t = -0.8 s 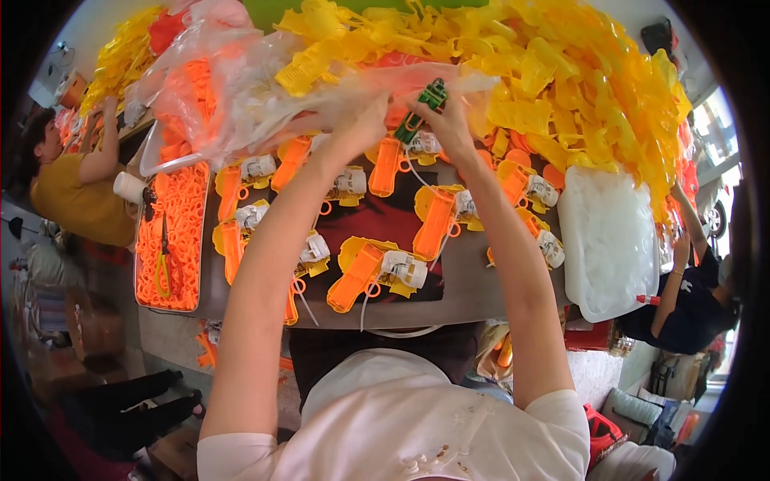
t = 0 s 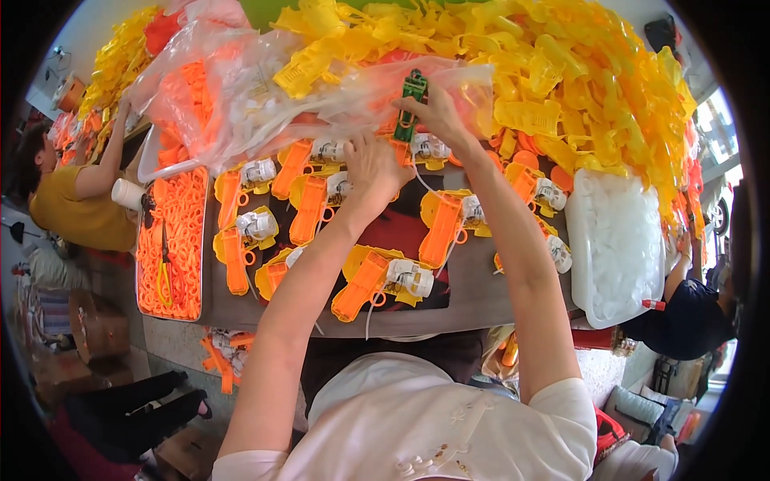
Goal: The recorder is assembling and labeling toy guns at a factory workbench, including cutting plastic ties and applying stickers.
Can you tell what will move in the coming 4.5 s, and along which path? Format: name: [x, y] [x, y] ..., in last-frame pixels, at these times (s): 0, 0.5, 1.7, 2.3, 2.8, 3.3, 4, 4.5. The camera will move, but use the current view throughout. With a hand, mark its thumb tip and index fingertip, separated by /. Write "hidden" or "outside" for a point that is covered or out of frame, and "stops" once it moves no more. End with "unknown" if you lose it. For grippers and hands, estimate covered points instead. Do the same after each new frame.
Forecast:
green toy gun part: [410, 105] [411, 104] [413, 197] [389, 214] [405, 216] [280, 216] [278, 219] [339, 133]
left hand: [407, 169]/[382, 150] [406, 176]/[385, 156] [375, 284]/[360, 247] [375, 283]/[362, 266] [357, 288]/[335, 261] [299, 285]/[272, 266] [303, 286]/[279, 277] [326, 213]/[303, 195]
right hand: [392, 102]/[411, 95] [393, 100]/[412, 94] [405, 193]/[410, 172] [374, 224]/[391, 200] [388, 226]/[404, 195] [267, 226]/[275, 193] [266, 235]/[273, 201] [325, 133]/[340, 114]

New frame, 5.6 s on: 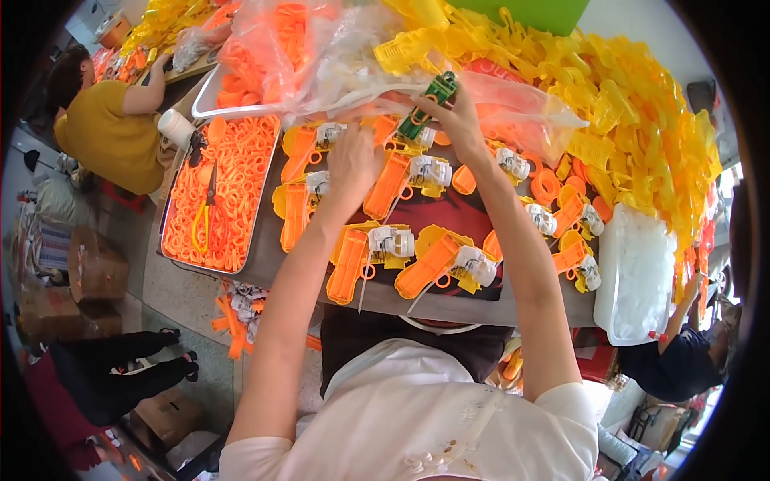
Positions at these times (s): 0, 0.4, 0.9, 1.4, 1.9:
green toy gun part: [428, 105] [415, 90] [409, 92] [422, 92] [300, 146]
left hand: [384, 150]/[374, 133] [389, 148]/[378, 133] [390, 150]/[379, 139] [339, 148]/[326, 134] [318, 215]/[289, 202]
right hand: [417, 100]/[430, 88] [401, 87]/[417, 75] [397, 93]/[416, 81] [402, 92]/[420, 74] [288, 156]/[297, 128]

